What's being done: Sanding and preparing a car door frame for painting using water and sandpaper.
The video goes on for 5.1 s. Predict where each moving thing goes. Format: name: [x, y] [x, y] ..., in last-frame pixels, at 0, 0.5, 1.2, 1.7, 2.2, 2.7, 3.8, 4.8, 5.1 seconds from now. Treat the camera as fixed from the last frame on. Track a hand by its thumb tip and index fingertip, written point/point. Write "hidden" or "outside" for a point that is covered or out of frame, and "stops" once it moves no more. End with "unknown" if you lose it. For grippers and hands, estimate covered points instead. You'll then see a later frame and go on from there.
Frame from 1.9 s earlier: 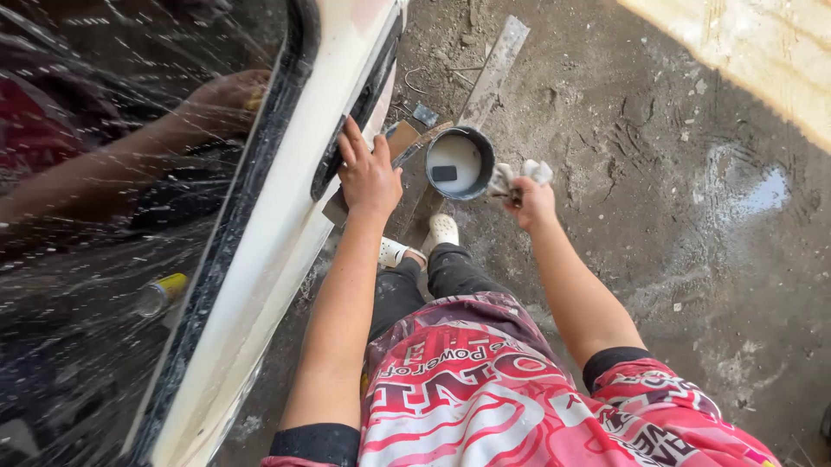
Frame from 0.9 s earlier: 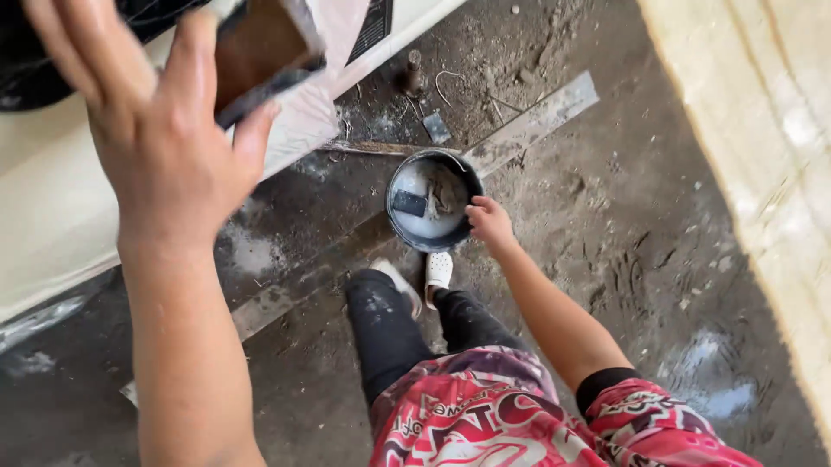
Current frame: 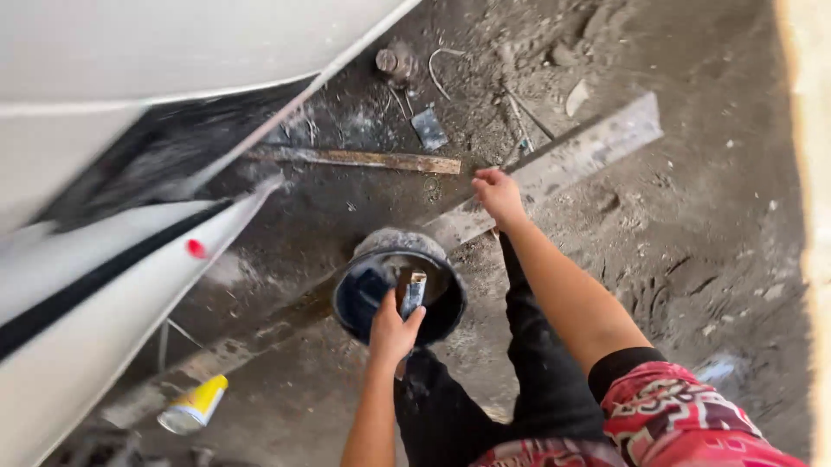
wet grey-white rag: hidden hidden hidden [423, 294] [443, 249] [408, 135] [407, 157] [386, 183] [378, 195]
brown rectangular sanding block: [412, 293] hidden hidden hidden [420, 213] stops
small blue-grey sandpaper piece: [428, 128] [428, 128] [407, 117] [405, 105] [406, 95] [414, 80] [423, 97] [406, 95] [423, 85]
weathered wooden stick: [357, 160] [357, 160] [357, 160] [357, 160] [357, 160] [357, 160] [357, 160] [405, 122] [386, 119]
left hand: [423, 307]/[394, 287] [411, 287]/[397, 291] [466, 319]/[457, 311] [422, 337]/[420, 331] [452, 295]/[433, 281] [409, 126]/[405, 127] [413, 151]/[401, 150] [398, 198]/[381, 200] [389, 200]/[372, 203]
right hand: [475, 181]/[477, 175] [456, 143]/[461, 136] [422, 157]/[424, 143] [420, 136]/[418, 133] [410, 139]/[404, 140] [408, 125]/[410, 116] [409, 153]/[410, 151] [434, 144]/[425, 135] [461, 131]/[445, 116]

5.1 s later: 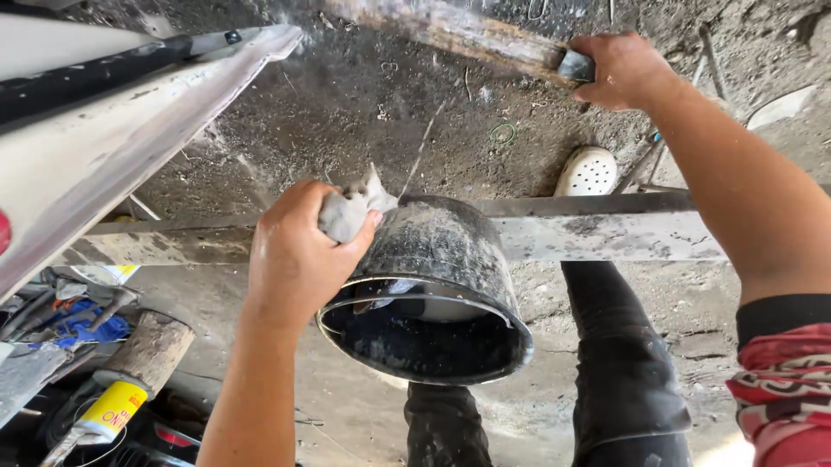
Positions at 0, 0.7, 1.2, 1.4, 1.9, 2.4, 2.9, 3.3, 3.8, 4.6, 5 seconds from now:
wet grey-white rag: [353, 208] [347, 203] [343, 201] [348, 202] [346, 194] [303, 165] [246, 58] [249, 27] [461, 212] hidden hidden
brown rectangular sanding block: [387, 293] [387, 293] [387, 293] [387, 293] [387, 293] [387, 293] [387, 293] [387, 293] [387, 293] [409, 156] [389, 224]
small blue-grey sandpaper piece: [576, 65] [549, 47] [432, 41] [422, 42] [417, 33] [453, 32] [509, 19] [579, 72] [477, 313] [493, 130] [460, 155]
weathered wooden stick: [461, 35] [395, 34] [380, 39] [375, 39] [391, 34] [408, 33] hidden hidden hidden hidden hidden
white car door: [104, 143] [104, 143] [104, 143] [104, 143] [104, 143] [135, 176] [96, 51] [79, 25] outside hidden hidden
left hand: [373, 214]/[341, 205] [368, 216]/[336, 190] [367, 222]/[336, 198] [367, 221]/[340, 199] [371, 211]/[332, 197] [328, 179]/[292, 162] [260, 65]/[222, 43] [265, 37]/[224, 19] [476, 222]/[456, 204] [442, 152]/[431, 123] [444, 207]/[417, 182]
right hand: [578, 93]/[572, 50] [547, 87]/[533, 26] [433, 75]/[430, 19] [429, 75]/[431, 9] [434, 56]/[440, 11] [452, 52]/[456, 11] [486, 36]/[517, 11] [523, 98]/[573, 18] [484, 276]/[516, 194] [485, 120]/[520, 103] [472, 146]/[475, 125]

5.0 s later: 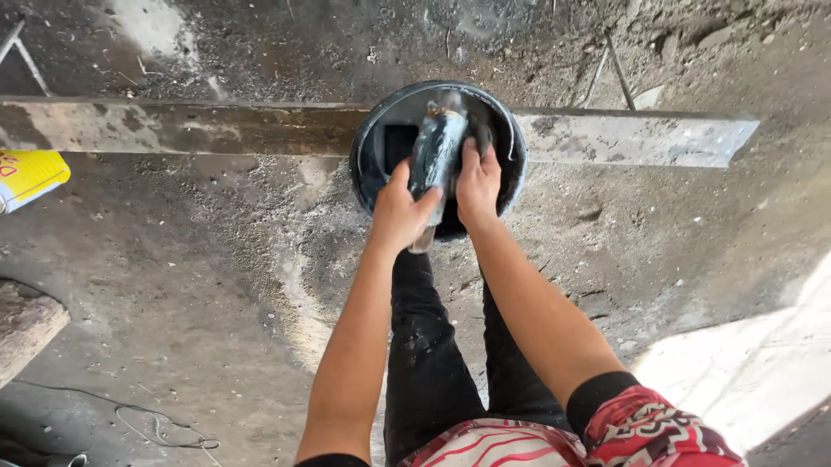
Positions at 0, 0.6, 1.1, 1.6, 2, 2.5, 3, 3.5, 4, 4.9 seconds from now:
wet grey-white rag: hidden hidden hidden hidden [462, 188] [449, 231] [491, 152] hidden hidden hidden
brown rectangular sanding block: [435, 169] [410, 197] [454, 226] [494, 219] [491, 226] [468, 192] [479, 137] [467, 198] [467, 204] [368, 277]
small blue-grey sandpaper piece: [480, 134] hidden hidden hidden hidden hidden [410, 60] stops
yellow-backed sandpaper sheet: [439, 149] [427, 156] [489, 182] [509, 192] [505, 195] [484, 142] [483, 159] [482, 174] [471, 185] [392, 251]
left hand: [438, 193]/[411, 167] [426, 203]/[414, 177] [454, 194]/[490, 191] [451, 180]/[450, 148] [463, 205]/[455, 208] [472, 235]/[460, 204] [518, 220]/[488, 159] [441, 167]/[433, 128] [455, 180]/[463, 166] [447, 271]/[419, 229]
right hand: [470, 141]/[468, 127] [433, 182]/[449, 142] [498, 202]/[461, 164] [515, 199]/[506, 179] [510, 198]/[508, 158] [491, 169]/[491, 141] [525, 130]/[505, 142] [486, 170]/[490, 152] [468, 192]/[485, 146] [487, 303]/[449, 269]

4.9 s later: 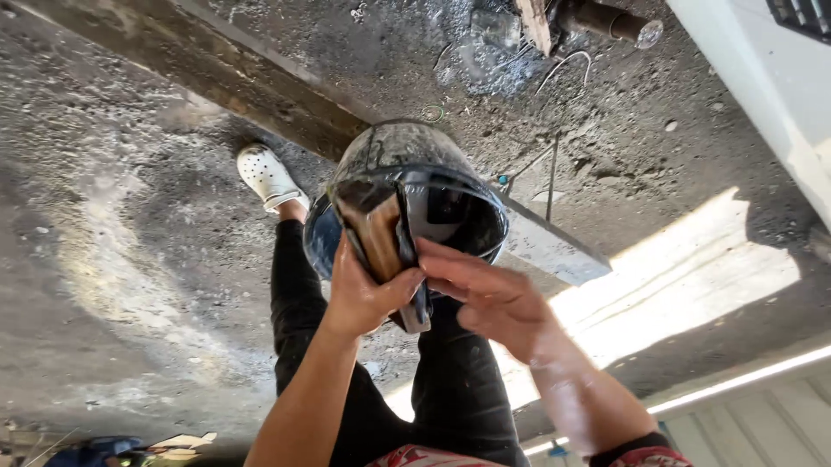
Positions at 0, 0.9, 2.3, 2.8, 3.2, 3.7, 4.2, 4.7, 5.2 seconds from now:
brown rectangular sanding block: [382, 246] [354, 259] [402, 250] [382, 240] [383, 237] [387, 243] [394, 248] [394, 253] [446, 258]
small blue-grey sandpaper piece: [493, 32] [542, 95] hidden [398, 216] stops
yellow-backed sandpaper sheet: [353, 227] [332, 252] [366, 240] [358, 249] [338, 238] [351, 229] [361, 238] [360, 241] [350, 208]
left hand: [416, 268]/[388, 213] [386, 291]/[345, 225] [357, 249]/[393, 230] [381, 266]/[386, 215] [369, 263]/[385, 205] [392, 261]/[392, 205] [410, 276]/[390, 214] [382, 290]/[401, 215] [362, 222]/[360, 200]
right hand: [465, 314]/[431, 266] [575, 131]/[600, 124] [404, 295]/[418, 245] [389, 297]/[416, 240] [410, 308]/[424, 252] [419, 302]/[448, 250] [401, 277]/[418, 240] [400, 282]/[415, 240] [444, 289]/[458, 233]

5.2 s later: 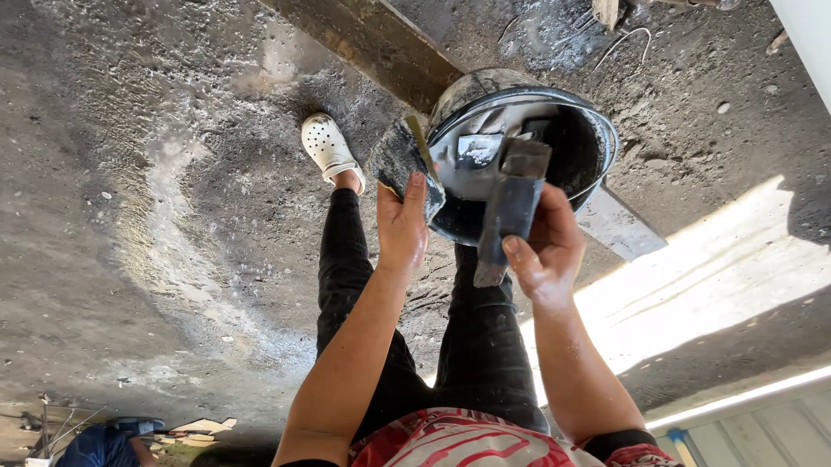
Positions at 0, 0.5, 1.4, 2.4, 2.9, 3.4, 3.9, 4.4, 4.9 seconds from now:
brown rectangular sanding block: [512, 210] [467, 196] [543, 205] [494, 200] [485, 195] [494, 201] [476, 193] [487, 195] [506, 198]
yellow-backed sandpaper sheet: [405, 162] [436, 189] [542, 195] [457, 179] [449, 181] [456, 181] [450, 180] [464, 183] [496, 185]
left hand: [417, 177]/[415, 156] [423, 200]/[455, 174] [559, 266]/[512, 184] [448, 196]/[468, 179] [451, 196]/[466, 180] [460, 197]/[465, 178] [444, 192]/[466, 183] [453, 188]/[465, 161] [473, 162]/[469, 140]
right hand: [510, 239]/[524, 188] [462, 231]/[492, 180] [532, 240]/[517, 199] [481, 215]/[501, 176] [468, 220]/[499, 181] [471, 222]/[505, 185] [465, 221]/[504, 179] [467, 224]/[519, 176] [486, 203]/[518, 169]

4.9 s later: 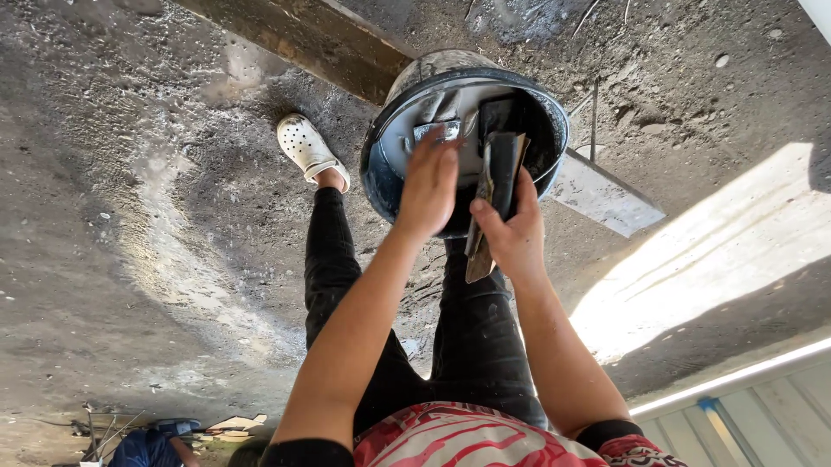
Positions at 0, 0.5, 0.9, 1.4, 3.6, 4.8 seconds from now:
wet grey-white rag: hidden [429, 131] [432, 124] [435, 112] hidden hidden
brown rectangular sanding block: [497, 195] [470, 137] [456, 124] [476, 145] outside [755, 255]
yellow-backed sandpaper sheet: [486, 182] [460, 128] [462, 129] [464, 131] hidden hidden
left hand: [461, 159]/[458, 135] [426, 120]/[427, 119] [438, 103]/[430, 121] [439, 132]/[429, 117] unknown
right hand: [476, 202]/[509, 163] [457, 123]/[488, 94] [461, 116]/[476, 117] [470, 127]/[483, 107] outside [690, 283]/[790, 246]

